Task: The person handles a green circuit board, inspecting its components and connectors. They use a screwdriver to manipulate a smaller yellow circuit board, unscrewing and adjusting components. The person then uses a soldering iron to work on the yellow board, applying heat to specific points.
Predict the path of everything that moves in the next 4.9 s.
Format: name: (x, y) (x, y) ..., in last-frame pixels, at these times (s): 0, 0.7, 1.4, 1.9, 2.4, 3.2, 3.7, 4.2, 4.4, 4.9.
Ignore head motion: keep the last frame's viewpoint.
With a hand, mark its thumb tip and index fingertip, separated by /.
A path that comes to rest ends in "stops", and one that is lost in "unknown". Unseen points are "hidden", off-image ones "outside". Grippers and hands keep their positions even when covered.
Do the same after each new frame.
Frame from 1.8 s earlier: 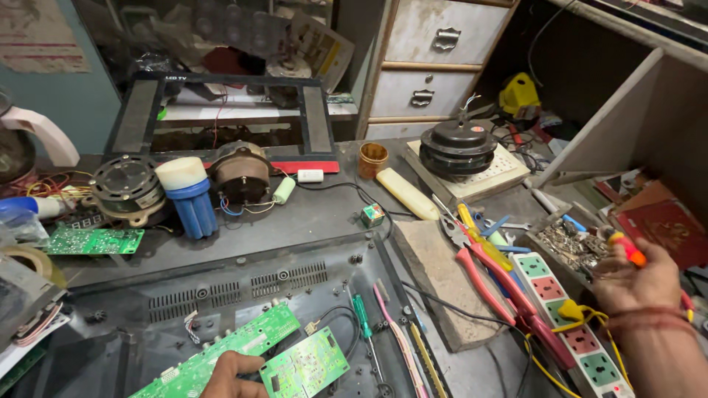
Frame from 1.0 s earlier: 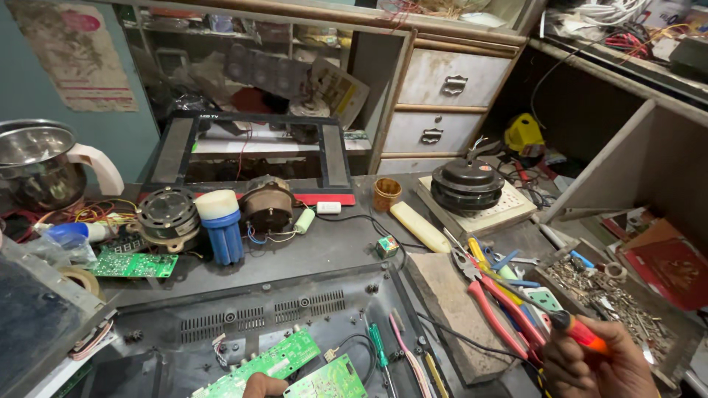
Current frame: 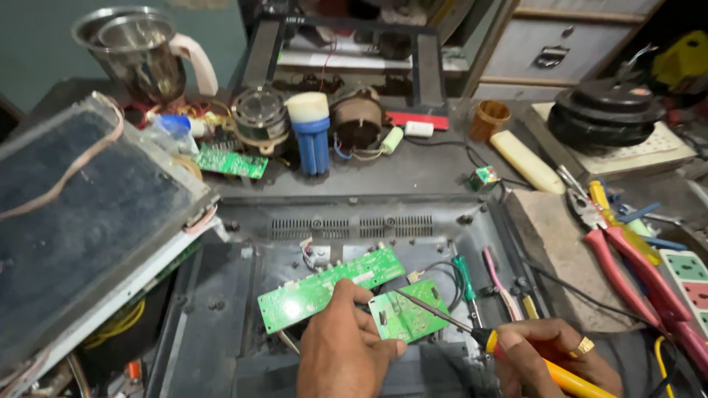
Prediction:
yellow and red soldering iron: (493, 343) (484, 358) (474, 366) (475, 366) (474, 367) (469, 373) (465, 375) (464, 377) stops
right hand: (513, 337)/(517, 339) (504, 354)/(508, 355) (495, 359)/(496, 366) (497, 369)/(500, 368) (500, 358)/(504, 367) (492, 367)/(500, 376) (488, 367)/(496, 380) (482, 371)/(492, 384) stops

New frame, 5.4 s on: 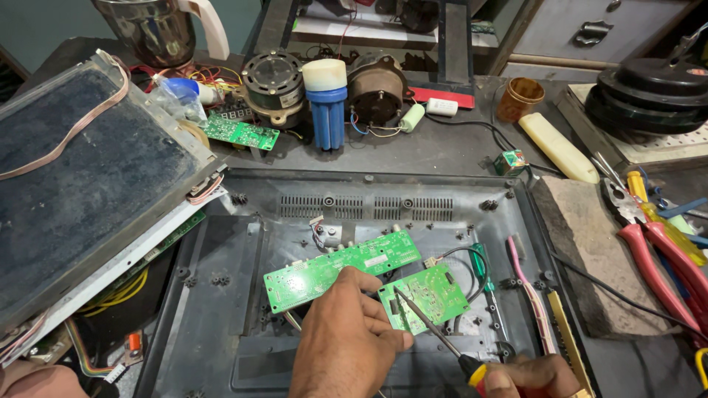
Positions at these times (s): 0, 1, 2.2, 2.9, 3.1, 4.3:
yellow and red soldering iron: (476, 373) (484, 378) (463, 379) (459, 382) (459, 383) (455, 386)
right hand: (493, 366)/(509, 380) (506, 376)/(513, 382) (467, 396)/(471, 387) (458, 386)/(468, 382) stops

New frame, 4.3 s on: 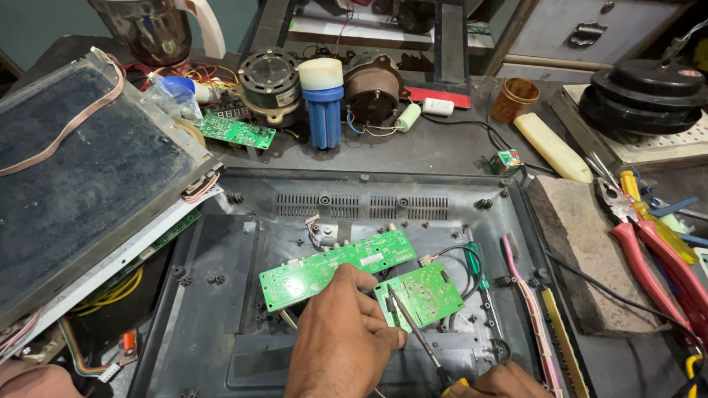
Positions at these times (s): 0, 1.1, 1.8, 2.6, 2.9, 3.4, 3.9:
yellow and red soldering iron: (451, 385) (478, 365) stops
right hand: (454, 389)/(463, 385) (499, 355)/(516, 372) (504, 354)/(513, 367) stops

